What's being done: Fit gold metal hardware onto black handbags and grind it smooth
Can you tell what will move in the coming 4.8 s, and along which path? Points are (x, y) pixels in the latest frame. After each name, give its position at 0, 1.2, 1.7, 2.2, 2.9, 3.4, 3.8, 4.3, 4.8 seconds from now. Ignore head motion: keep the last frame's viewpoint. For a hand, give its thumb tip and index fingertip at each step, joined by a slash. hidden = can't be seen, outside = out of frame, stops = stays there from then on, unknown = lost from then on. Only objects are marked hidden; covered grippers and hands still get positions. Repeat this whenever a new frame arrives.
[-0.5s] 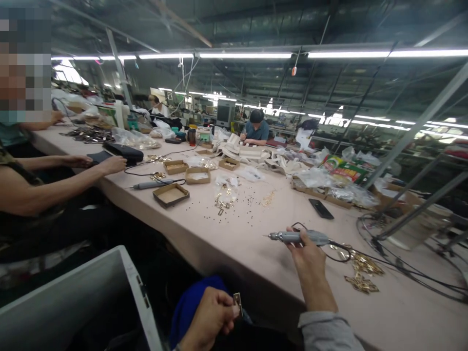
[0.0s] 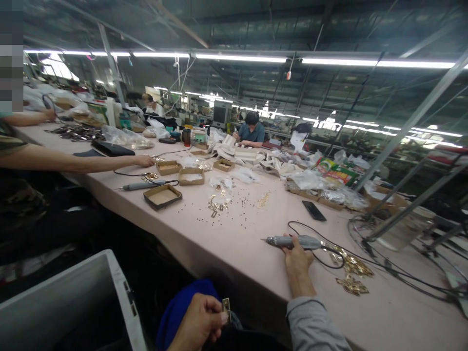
grey corded rotary tool: (294, 242) (280, 224) (281, 226) (281, 227) (289, 245) (282, 293) (279, 299) (279, 303) (274, 310)
gold clasp plate: (227, 310) hidden hidden (221, 314) (225, 319) (226, 324) stops
right hand: (293, 234)/(301, 239) (279, 217)/(285, 223) (280, 219)/(286, 223) (280, 219)/(285, 224) (290, 239)/(292, 239) (274, 290)/(279, 279) (272, 296)/(278, 283) (272, 300)/(279, 285) (262, 313)/(268, 291)

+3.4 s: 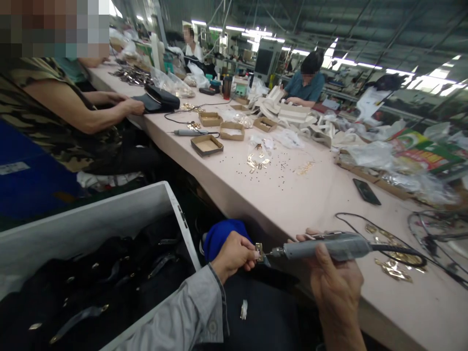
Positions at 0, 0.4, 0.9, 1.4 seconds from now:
grey corded rotary tool: (325, 248) (320, 251) (320, 254) (316, 257)
right hand: (319, 243)/(323, 236) (315, 246)/(320, 239) (315, 249)/(321, 241) (304, 255)/(311, 241)

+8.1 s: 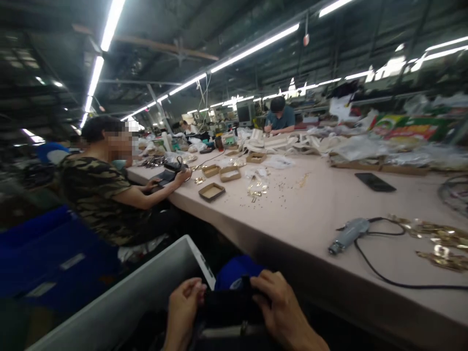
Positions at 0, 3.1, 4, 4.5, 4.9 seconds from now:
gold clasp plate: hidden hidden (435, 255) (376, 299) outside
right hand: (257, 297)/(247, 288) (329, 278)/(330, 290) (455, 257)/(438, 256) (380, 309)/(371, 291) (320, 345)/(315, 344)

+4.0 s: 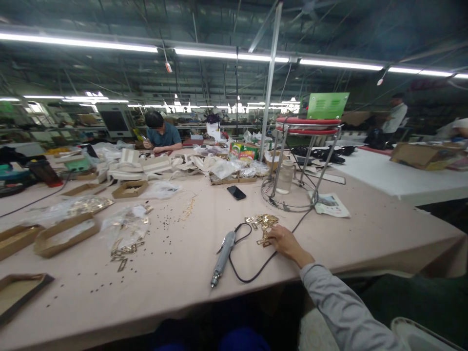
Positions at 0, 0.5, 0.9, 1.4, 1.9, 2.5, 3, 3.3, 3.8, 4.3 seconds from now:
gold clasp plate: (266, 241) (242, 320) outside outside outside outside outside outside outside outside
right hand: (272, 238)/(267, 241) (244, 334)/(240, 311) outside outside outside outside outside outside outside outside

